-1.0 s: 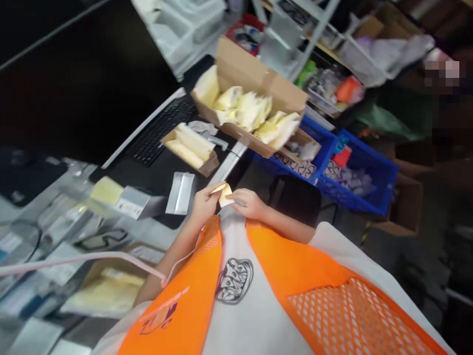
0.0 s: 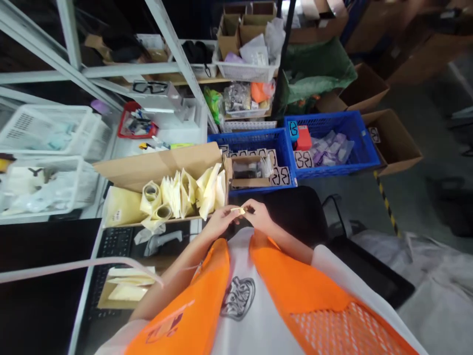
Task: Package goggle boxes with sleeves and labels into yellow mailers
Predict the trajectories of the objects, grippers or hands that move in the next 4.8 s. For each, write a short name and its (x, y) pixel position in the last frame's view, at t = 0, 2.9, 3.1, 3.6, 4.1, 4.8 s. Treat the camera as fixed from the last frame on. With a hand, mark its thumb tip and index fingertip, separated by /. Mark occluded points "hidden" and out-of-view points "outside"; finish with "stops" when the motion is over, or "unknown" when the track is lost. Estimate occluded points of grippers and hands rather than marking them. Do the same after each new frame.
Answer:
plain silver box: (166, 321) (166, 321) (166, 321) (164, 332) outside outside
left hand: (242, 211)/(243, 210) outside outside outside outside outside

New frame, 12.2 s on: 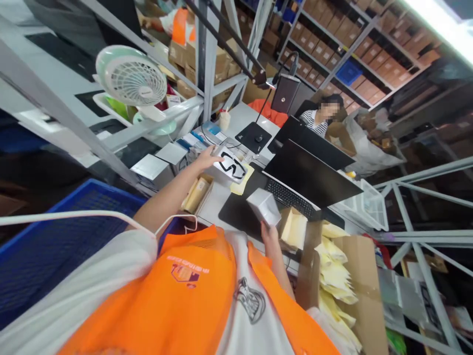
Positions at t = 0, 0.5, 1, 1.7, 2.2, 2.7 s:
plain silver box: (264, 207) (249, 205) (232, 224) (213, 223) (126, 207) (31, 233)
silver goggle box: (229, 166) (195, 184) (167, 206) (147, 208) (15, 235) outside
left hand: (224, 160)/(215, 146) (173, 177)/(181, 175) (141, 199)/(154, 194) (116, 199)/(136, 192) outside outside
right hand: (264, 213)/(263, 213) (250, 226)/(253, 219) (245, 237)/(243, 237) (225, 232)/(232, 222) (133, 223)/(153, 199) (57, 202)/(63, 182)

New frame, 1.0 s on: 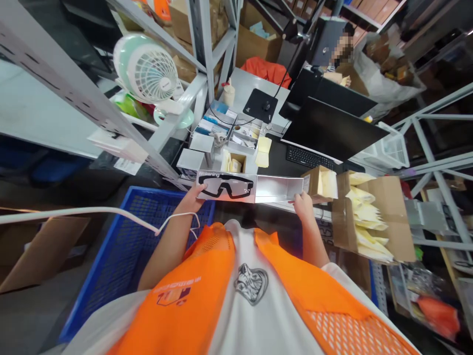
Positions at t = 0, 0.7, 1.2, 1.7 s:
plain silver box: (280, 189) (271, 190) (210, 191) (181, 217)
silver goggle box: (226, 186) (214, 192) (145, 228) (112, 284)
left hand: (207, 185)/(211, 180) (192, 189)/(197, 182) (110, 250)/(122, 238) (48, 335)/(63, 284)
right hand: (295, 196)/(294, 197) (287, 194)/(284, 187) (227, 199)/(225, 181) (198, 190)/(183, 178)

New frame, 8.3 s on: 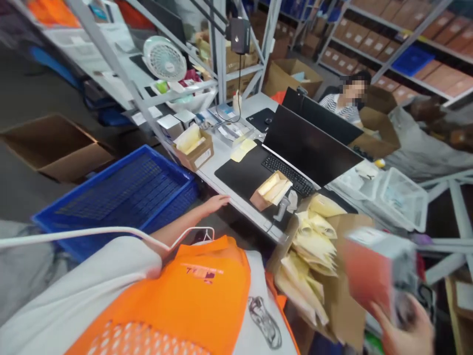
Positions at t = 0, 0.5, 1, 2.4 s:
goggle box with handwritten number: (381, 273) (186, 196) (164, 188) (203, 163)
left hand: (234, 199)/(232, 200) (170, 180)/(187, 176) (143, 174)/(165, 172) (194, 143)/(197, 141)
right hand: (371, 298)/(399, 282) (212, 199)/(222, 193) (192, 180)/(199, 196) (222, 187)/(232, 168)

